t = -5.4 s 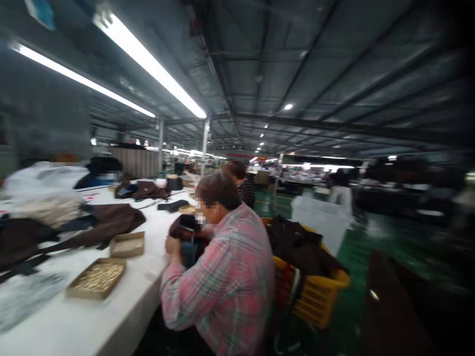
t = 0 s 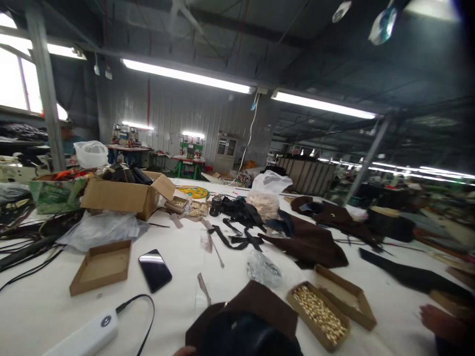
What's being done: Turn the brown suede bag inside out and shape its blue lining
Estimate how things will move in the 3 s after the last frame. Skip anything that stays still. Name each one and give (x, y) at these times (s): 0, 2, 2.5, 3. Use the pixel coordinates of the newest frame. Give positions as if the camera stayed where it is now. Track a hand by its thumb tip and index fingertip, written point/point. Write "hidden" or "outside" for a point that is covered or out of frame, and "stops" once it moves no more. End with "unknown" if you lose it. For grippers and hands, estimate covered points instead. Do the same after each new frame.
brown suede bag with blue lining: (304, 240) (304, 238) (318, 213) (278, 268)

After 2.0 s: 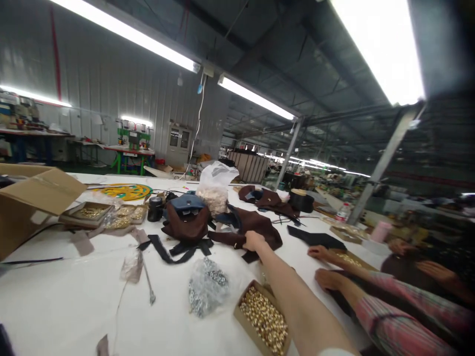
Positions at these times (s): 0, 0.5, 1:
brown suede bag with blue lining: (246, 229) (258, 203) (210, 314)
right hand: (243, 240)/(247, 238) (283, 183)/(282, 189) (284, 293)/(253, 284)

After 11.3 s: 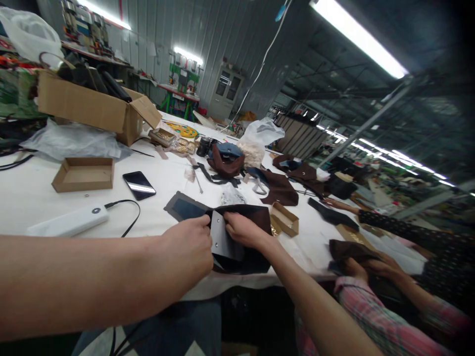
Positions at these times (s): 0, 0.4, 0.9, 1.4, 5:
brown suede bag with blue lining: (234, 239) (227, 238) (229, 242) (226, 236) (223, 248)
left hand: (193, 254)/(195, 257) (191, 244)/(193, 243) (201, 247)/(198, 249) (197, 237)/(194, 244) (203, 228)/(201, 228)
right hand: (228, 224)/(226, 226) (218, 228)/(221, 229) (211, 229)/(213, 221) (213, 225)/(217, 227) (210, 233)/(206, 226)

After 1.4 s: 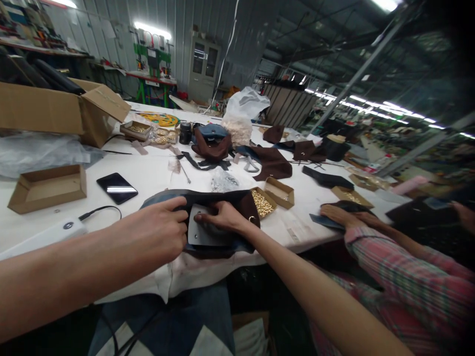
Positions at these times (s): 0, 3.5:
brown suede bag with blue lining: (212, 225) (215, 236)
left hand: (175, 234)/(171, 243) (190, 221)/(188, 220)
right hand: (198, 216)/(206, 216) (199, 224)/(196, 217)

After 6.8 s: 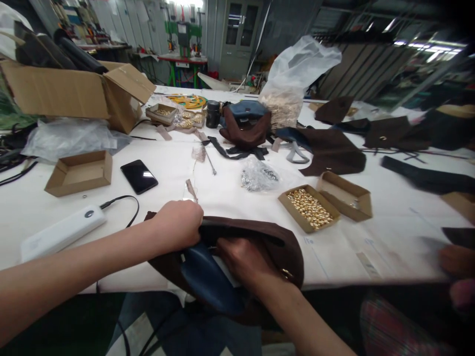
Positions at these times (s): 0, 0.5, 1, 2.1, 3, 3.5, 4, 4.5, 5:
brown suede bag with blue lining: (226, 262) (228, 288) (225, 295) (221, 301) (205, 313) (202, 312) (200, 318) (199, 316) (196, 312)
left hand: (191, 231)/(191, 229) (178, 252)/(186, 241) (196, 266)/(193, 262) (197, 277)/(199, 279) (180, 281)/(189, 272) (172, 282)/(193, 271) (179, 293)/(190, 279) (164, 298)/(186, 276) (165, 288)/(180, 269)
right hand: (219, 249)/(219, 252) (220, 264)/(213, 264) (214, 267)/(208, 266) (211, 283)/(203, 275) (200, 286)/(198, 269) (198, 288)/(192, 272) (203, 287)/(199, 274) (204, 284)/(198, 270) (200, 283)/(195, 268)

